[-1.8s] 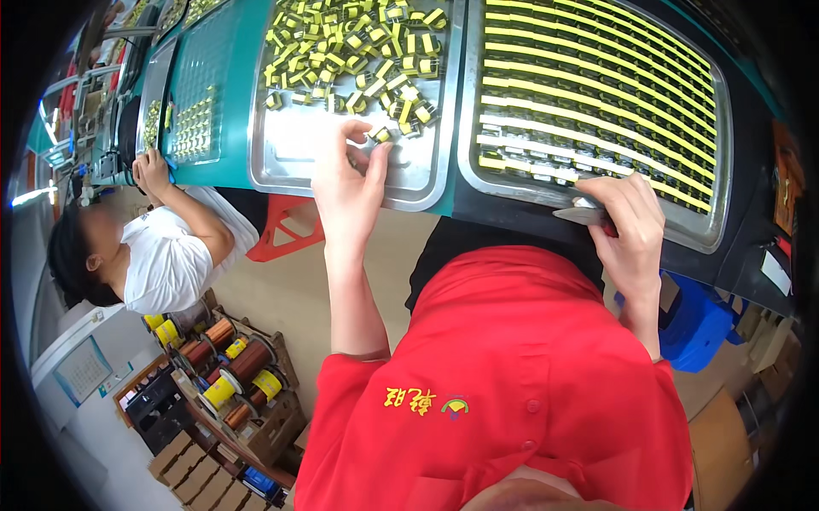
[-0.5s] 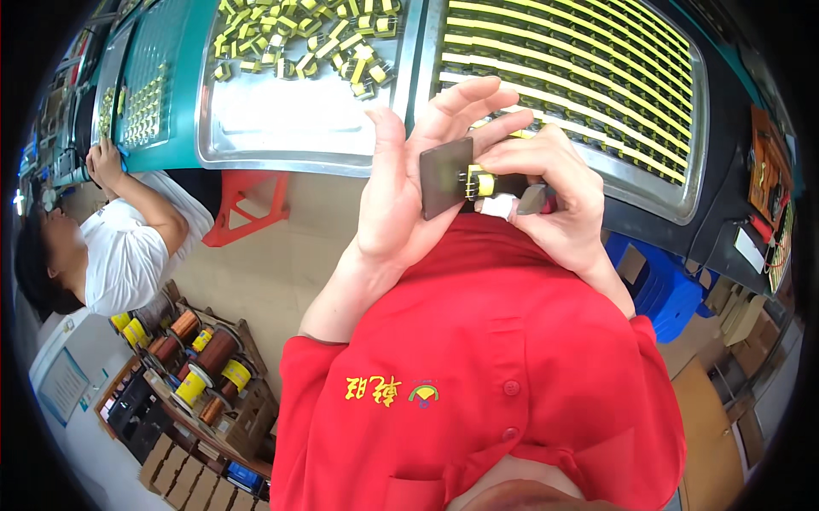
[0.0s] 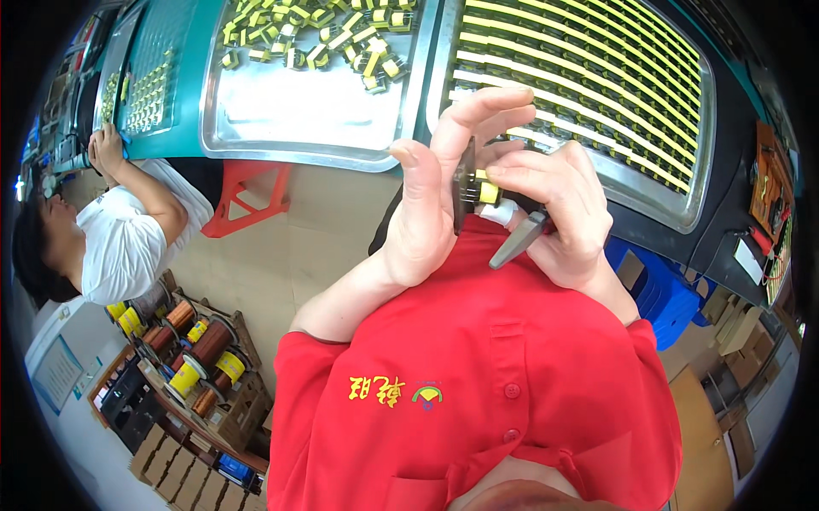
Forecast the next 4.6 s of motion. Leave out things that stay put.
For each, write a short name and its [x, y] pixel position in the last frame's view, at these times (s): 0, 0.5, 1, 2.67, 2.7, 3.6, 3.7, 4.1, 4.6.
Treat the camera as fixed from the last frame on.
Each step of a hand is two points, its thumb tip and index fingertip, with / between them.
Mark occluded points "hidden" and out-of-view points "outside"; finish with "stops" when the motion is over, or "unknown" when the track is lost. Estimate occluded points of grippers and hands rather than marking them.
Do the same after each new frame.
dark square plate: [463, 187] [476, 191] [484, 194] [463, 172] [463, 173] [457, 179] stops
metal pliers with red handles: [522, 238] [565, 259] [589, 226] [562, 202] [563, 204] [566, 211] [574, 207] [588, 216] [545, 214]
small yellow and black transformer: [485, 189] [517, 202] [553, 195] [513, 163] [514, 166] [515, 172] [521, 169] [525, 180] [491, 189]
left hand: [369, 142]/[513, 85] [416, 140]/[434, 95] [531, 208]/[532, 149] [502, 168]/[497, 149] [505, 168]/[498, 151] [486, 168]/[492, 173] [490, 167]/[492, 167] [381, 104]/[486, 91] [391, 101]/[496, 87]
right hand: [501, 199]/[501, 169] [513, 217]/[533, 188] [566, 214]/[572, 182] [523, 190]/[534, 144] [524, 192]/[535, 145] [527, 185]/[538, 152] [530, 186]/[540, 150] [530, 201]/[541, 161] [502, 202]/[510, 170]

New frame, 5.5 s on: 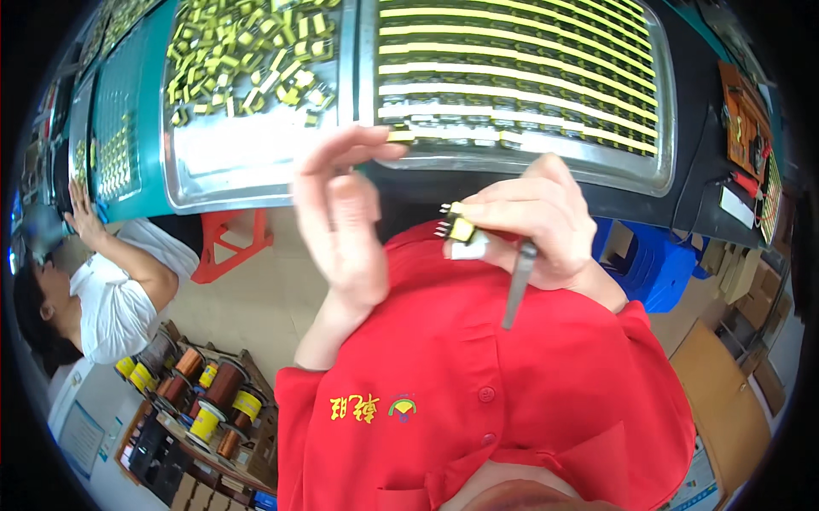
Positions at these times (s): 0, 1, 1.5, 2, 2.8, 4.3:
metal pliers with red handles: [520, 278] [526, 167] [519, 171] [538, 173] hidden [513, 184]
small yellow and black transformer: [459, 225] [521, 141] stops
small yellow and black transformer: hidden hidden hidden [295, 123] [464, 187] [454, 182]
left hand: [351, 184]/[362, 123] [493, 151]/[501, 130] [478, 150]/[475, 127] [303, 133]/[283, 116] [446, 188]/[440, 149] [307, 124]/[426, 73]
right hand: [467, 230]/[471, 207] [554, 167]/[548, 139] [555, 174]/[546, 137] [561, 172]/[554, 146] [490, 203]/[467, 168] [477, 193]/[460, 159]

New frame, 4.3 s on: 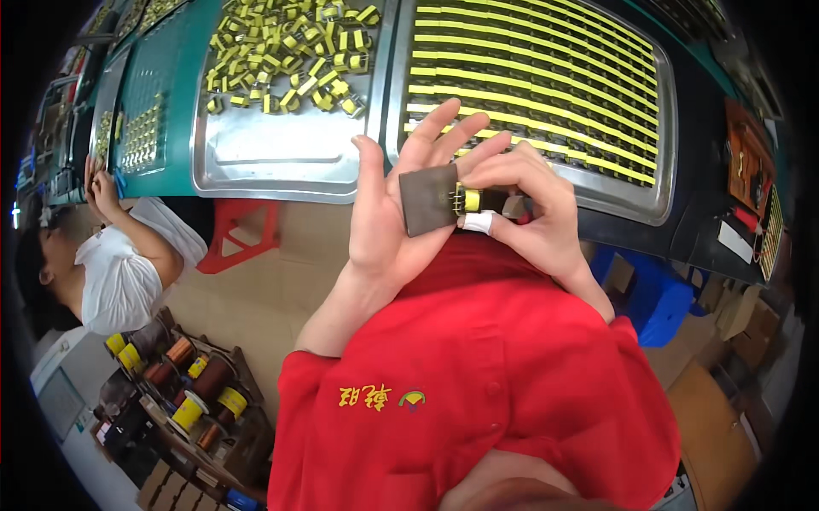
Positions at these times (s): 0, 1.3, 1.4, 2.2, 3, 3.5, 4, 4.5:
dark square plate: [429, 199] [466, 214] [469, 215] hidden hidden [387, 196] [437, 227] [430, 192]
metal pliers with red handles: [518, 207] [545, 269] [554, 255] [550, 193] [574, 203] [561, 220] [573, 191] [517, 223]
small yellow and black transformer: [467, 201] [518, 226] [524, 226] [549, 172] [554, 173] hidden hidden hidden
small yellow and black transformer: hidden hidden hidden hidden [342, 116] [434, 170] [519, 202] [460, 207]
left hand: [344, 133]/[452, 101] [506, 237]/[501, 158] [509, 238]/[506, 162] [515, 181]/[538, 165] [342, 133]/[339, 101] [438, 192]/[412, 139] [481, 226]/[482, 163] [352, 125]/[468, 100]
right hand: [486, 213]/[474, 181] [517, 241]/[536, 216] [523, 241]/[543, 213] [570, 198]/[570, 175] [590, 208]/[585, 175] [521, 227]/[513, 190] [518, 230]/[516, 187] [482, 221]/[475, 191]

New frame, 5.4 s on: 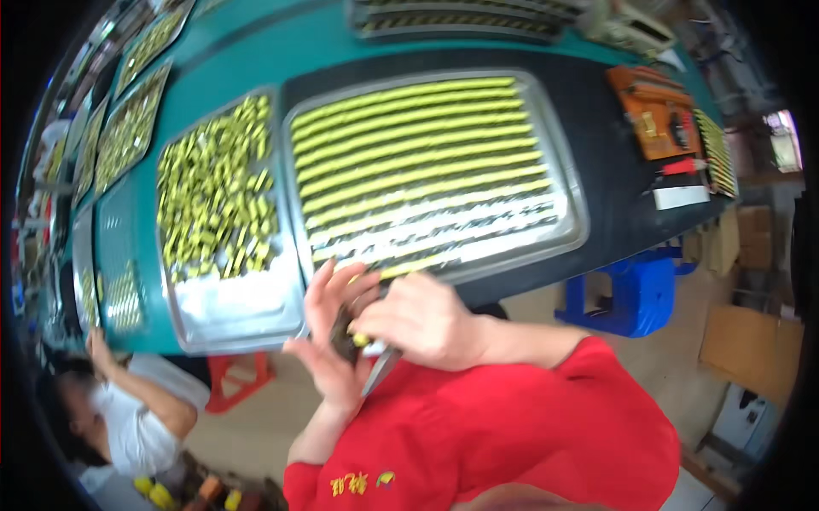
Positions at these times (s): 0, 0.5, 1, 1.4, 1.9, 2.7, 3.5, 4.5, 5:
dark square plate: [343, 335] [345, 316] [345, 319] [338, 317] [404, 316] hidden hidden hidden hidden
metal pliers with red handles: [380, 370] [407, 303] [394, 328] [458, 343] [498, 304] [481, 259] [538, 260] [439, 287] [435, 291]
small yellow and black transformer: [363, 337] [372, 308] [370, 319] [410, 318] [456, 312] [467, 245] [477, 244] stops
small yellow and black transformer: hidden hidden hidden hidden hidden hidden [258, 273] [409, 283] [412, 290]
left hand: [275, 347]/[329, 258] [267, 292]/[343, 231] [297, 300]/[344, 240] [350, 311]/[337, 259] [447, 322]/[427, 260] [447, 264]/[454, 242] [268, 276]/[248, 267] [382, 293]/[391, 275] [386, 303]/[400, 308]
right hand: [384, 330]/[364, 326] [394, 317]/[366, 297] [380, 324]/[361, 305] [417, 322]/[412, 304] [467, 319]/[456, 294] [503, 257]/[490, 240] [514, 248]/[499, 233] [423, 292]/[399, 273] [418, 301]/[403, 284]

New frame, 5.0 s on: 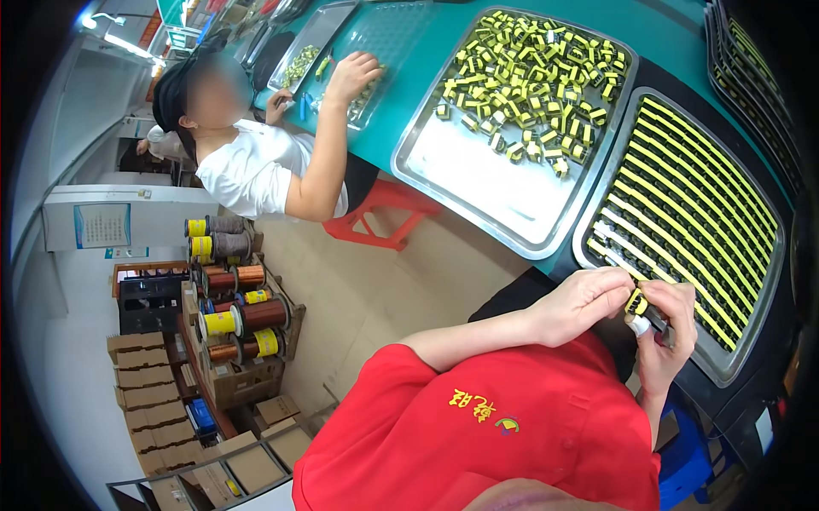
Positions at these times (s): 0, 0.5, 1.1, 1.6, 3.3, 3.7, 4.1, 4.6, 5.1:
dark square plate: hidden [581, 277] [600, 283] [604, 286] [598, 285] [507, 174] hidden hidden hidden
metal pliers with red handles: [657, 319] [654, 326] [635, 328] [606, 336] [685, 343] [707, 373] [740, 405] stops
small yellow and black transformer: [636, 303] [637, 303] [619, 295] [613, 295] [700, 325] stops
left hand: [625, 294]/[622, 307] [576, 222]/[625, 235] [576, 206]/[641, 219] [578, 238]/[637, 218] [616, 292]/[631, 262] [536, 165]/[543, 147] [468, 36]/[466, 18] [473, 73]/[477, 63] [478, 74]/[483, 72]
right hand: [635, 315]/[647, 293] [628, 320]/[643, 292] [614, 316]/[621, 287] [605, 307]/[614, 285] [694, 353]/[703, 326] [709, 369]/[720, 341] [744, 393]/[750, 376] [742, 389]/[748, 373] [740, 386]/[744, 372]

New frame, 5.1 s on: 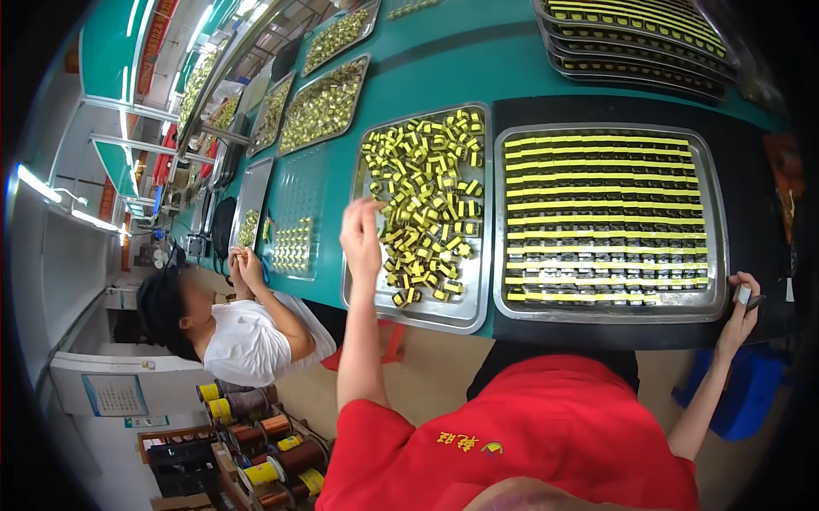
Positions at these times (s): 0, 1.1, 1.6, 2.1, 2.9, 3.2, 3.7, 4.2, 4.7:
metal pliers with red handles: [754, 301] [726, 285] [727, 282] [723, 277] [726, 296] [736, 292] [738, 285] [740, 285] [756, 293]
left hand: [373, 206]/[378, 200] [383, 187]/[378, 174] [377, 226]/[375, 215] [375, 286]/[357, 277] [377, 265]/[378, 272] [377, 276]/[377, 280] [383, 272]/[383, 275] [387, 271]/[387, 278] [389, 273]/[388, 280]
right hand: [743, 290]/[740, 275] [720, 277]/[718, 267] [720, 272]/[718, 265] [717, 271]/[717, 261] [724, 282]/[719, 278] [728, 274]/[720, 274] [728, 273]/[719, 264] [735, 273]/[726, 266] [747, 277]/[741, 268]

